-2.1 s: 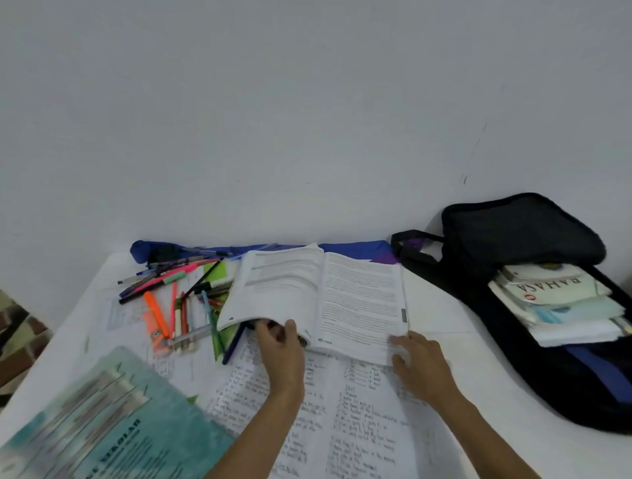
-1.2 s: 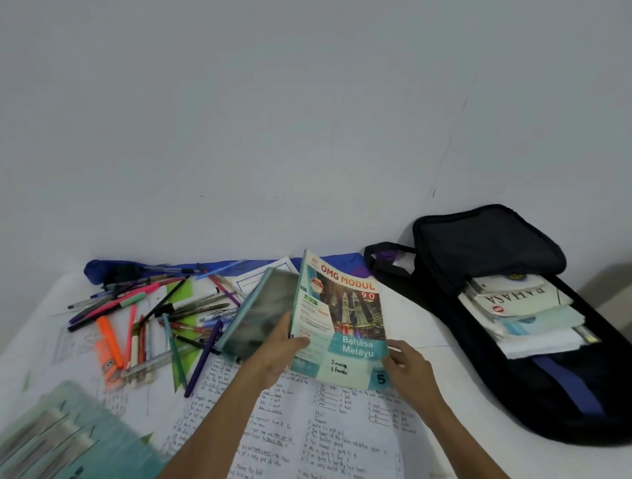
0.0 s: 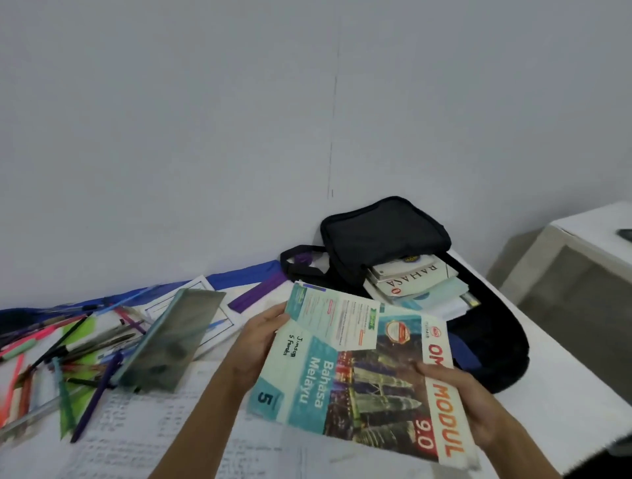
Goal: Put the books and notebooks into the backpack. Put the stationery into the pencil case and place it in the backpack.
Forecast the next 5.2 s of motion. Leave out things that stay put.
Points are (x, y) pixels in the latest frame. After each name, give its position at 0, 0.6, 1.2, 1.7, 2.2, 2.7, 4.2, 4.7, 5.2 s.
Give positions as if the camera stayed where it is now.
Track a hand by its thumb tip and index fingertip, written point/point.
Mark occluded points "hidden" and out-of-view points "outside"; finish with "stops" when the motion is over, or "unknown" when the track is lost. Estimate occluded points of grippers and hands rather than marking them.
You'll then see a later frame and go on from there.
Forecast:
OMG Modul Bahasa Melayu workbook: (363, 373) (522, 362) (509, 349) (500, 340) (436, 281) (420, 279) hidden hidden hidden
cream BAHASA book: (412, 278) (412, 278) (423, 272) (418, 265) (414, 250) (419, 254) (407, 274) stops
translucent pencil case with blue zipper: (170, 341) (170, 341) (170, 341) (170, 341) (170, 341) (170, 341) (170, 341) (170, 341) (185, 335)
left hand: (293, 313)/(309, 309) (423, 291)/(420, 282) (416, 296)/(427, 273) (393, 277)/(405, 274) (392, 261)/(405, 252) (397, 267)/(409, 254) (301, 324)/(308, 316) (150, 400)/(162, 388) (126, 389)/(127, 394)
right hand: (419, 393)/(395, 375) (621, 407)/(545, 372) unknown

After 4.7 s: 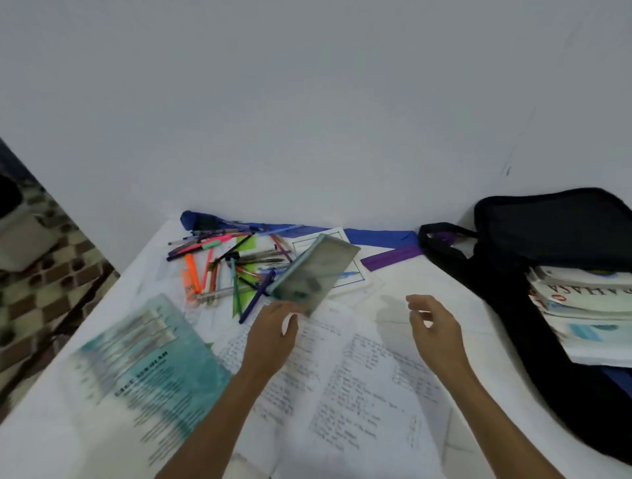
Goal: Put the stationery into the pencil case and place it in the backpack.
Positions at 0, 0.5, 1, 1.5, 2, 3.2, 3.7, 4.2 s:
translucent pencil case with blue zipper: (314, 274) (315, 274) (326, 282) (314, 321) (314, 319) (282, 350) (278, 349) (274, 344)
small black eraser: hidden hidden hidden hidden (300, 279) (300, 279) (311, 282) (264, 252)
left hand: (293, 316)/(302, 310) (276, 300)/(276, 304) (264, 287)/(275, 295) (280, 295)/(301, 301) (298, 324)/(302, 317) (233, 301)/(249, 300) (244, 281)/(250, 292) (246, 270)/(258, 283)
right hand: (415, 313)/(406, 301) (314, 303)/(313, 295) (322, 310)/(326, 298) (321, 359)/(316, 351) (295, 295)/(297, 307) (305, 310)/(300, 315) (310, 285)/(316, 282) (270, 265)/(265, 257)

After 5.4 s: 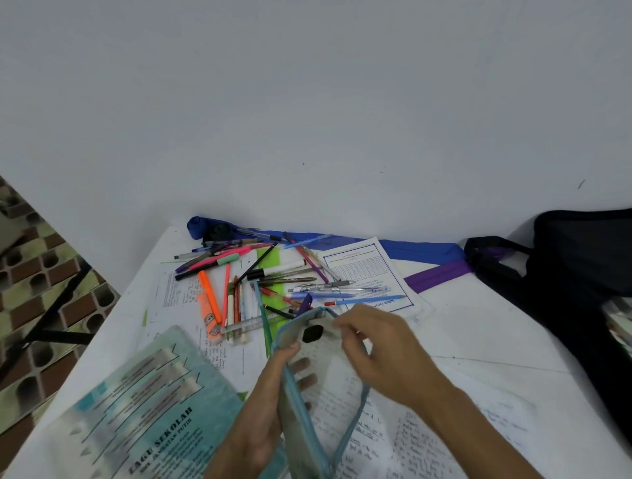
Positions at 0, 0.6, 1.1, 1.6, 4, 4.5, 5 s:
translucent pencil case with blue zipper: (321, 393) (300, 380) (292, 381) (296, 384) hidden hidden (279, 404)
small black eraser: (313, 334) (290, 326) (281, 328) (283, 328) hidden hidden (251, 352)
bunch of blue and white pens: (363, 299) (345, 301) (320, 295) (345, 281) hidden hidden (253, 401)
dark purple pen: (305, 303) (305, 303) (305, 303) (305, 303) (312, 318) (304, 307) (300, 314)
black pencil: (280, 312) (280, 312) (280, 312) (280, 312) (280, 312) (280, 312) (294, 310)
left hand: (310, 346)/(305, 343) (278, 343)/(279, 332) (278, 339)/(275, 334) (279, 341)/(280, 336) unknown
right hand: (343, 329)/(332, 329) (367, 310)/(364, 296) (329, 298)/(327, 288) (362, 293)/(359, 288) (311, 307)/(312, 316) (315, 320)/(310, 305) (318, 323)/(322, 320)

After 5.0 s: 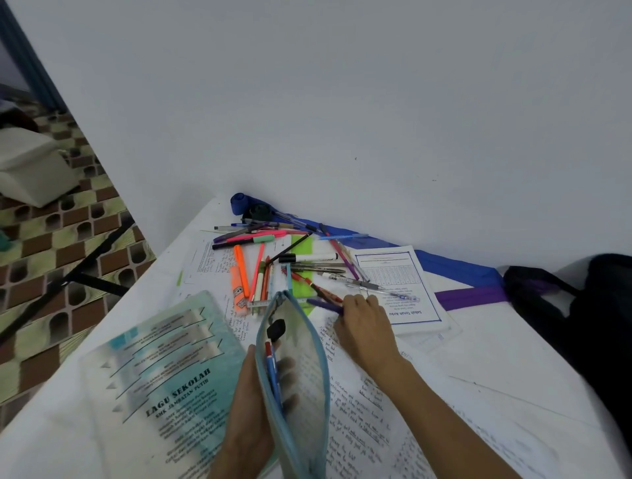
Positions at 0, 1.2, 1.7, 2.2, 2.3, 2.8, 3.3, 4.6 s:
translucent pencil case with blue zipper: (294, 385) (307, 404) (296, 392) (302, 383) (301, 385) (318, 395) (319, 397) (312, 388)
small black eraser: (275, 330) (282, 342) (270, 339) (278, 333) (276, 333) (294, 328) (293, 333) (285, 337)
bunch of blue and white pens: (274, 375) hidden (272, 383) (278, 372) (277, 374) (293, 362) hidden hidden
red pen and black-capped pen bunch: (316, 287) (316, 287) (316, 287) (301, 273) (307, 272) (324, 337) (282, 374) (277, 370)
bunch of clear and silver pens: (375, 287) (375, 287) (375, 287) (375, 287) (375, 287) (375, 287) (375, 287) (343, 282)
left hand: (262, 353)/(281, 349) (266, 354)/(296, 351) (257, 350)/(287, 348) (260, 342)/(289, 342) (261, 343)/(290, 342) (276, 340)/(306, 334) (280, 348)/(306, 340) (276, 351)/(299, 343)
right hand: (341, 317)/(346, 315) (359, 321)/(352, 329) (339, 305)/(341, 293) (320, 283)/(323, 285) (328, 285)/(334, 289) (354, 339)/(340, 332) (348, 357)/(337, 360) (363, 284)/(362, 274)

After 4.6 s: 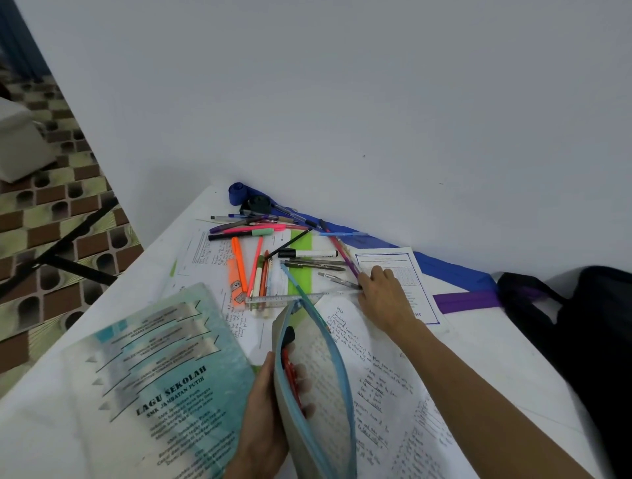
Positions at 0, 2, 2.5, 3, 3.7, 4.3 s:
translucent pencil case with blue zipper: (314, 390) (301, 380) (305, 379) (311, 377) (327, 382) (337, 397)
red pen and black-capped pen bunch: (290, 375) (275, 364) hidden hidden hidden hidden
bunch of clear and silver pens: (344, 281) (288, 384) (292, 377) (297, 369) (318, 356) (337, 394)
green and light blue pen: (293, 281) (361, 239) (367, 250) (432, 220) (350, 324) hidden
slim white pen: (353, 258) (353, 258) (354, 252) (386, 251) (334, 343) hidden
left hand: (278, 351)/(301, 342) (274, 345)/(290, 351) unknown
right hand: (363, 284)/(362, 273) (364, 255)/(364, 258) (366, 266)/(369, 269) (411, 231)/(406, 247) (331, 347)/(331, 335) (348, 424)/(341, 424)

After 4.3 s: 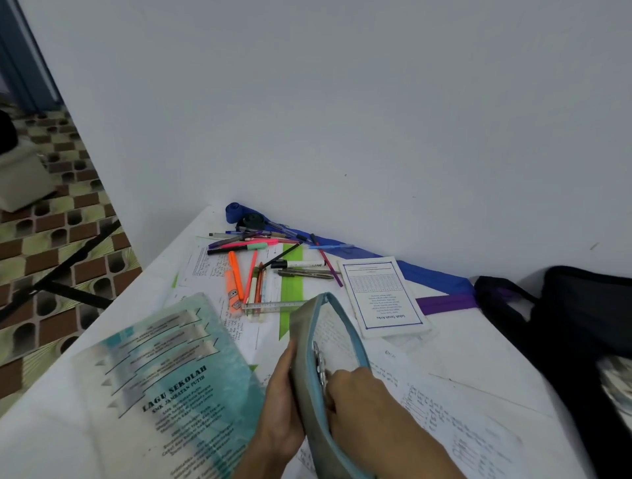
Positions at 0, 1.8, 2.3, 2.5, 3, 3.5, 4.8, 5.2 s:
translucent pencil case with blue zipper: (324, 380) hidden hidden hidden (282, 339) (294, 368) (266, 361) (263, 347)
bunch of clear and silver pens: (320, 365) hidden hidden hidden (273, 314) hidden hidden hidden
purple and pink pen: (327, 261) hidden hidden hidden (353, 222) (295, 344) (253, 366) (252, 355)
translucent light blue pen: (331, 247) (331, 247) (338, 235) (342, 228) (363, 193) (296, 314) (246, 357) (246, 348)

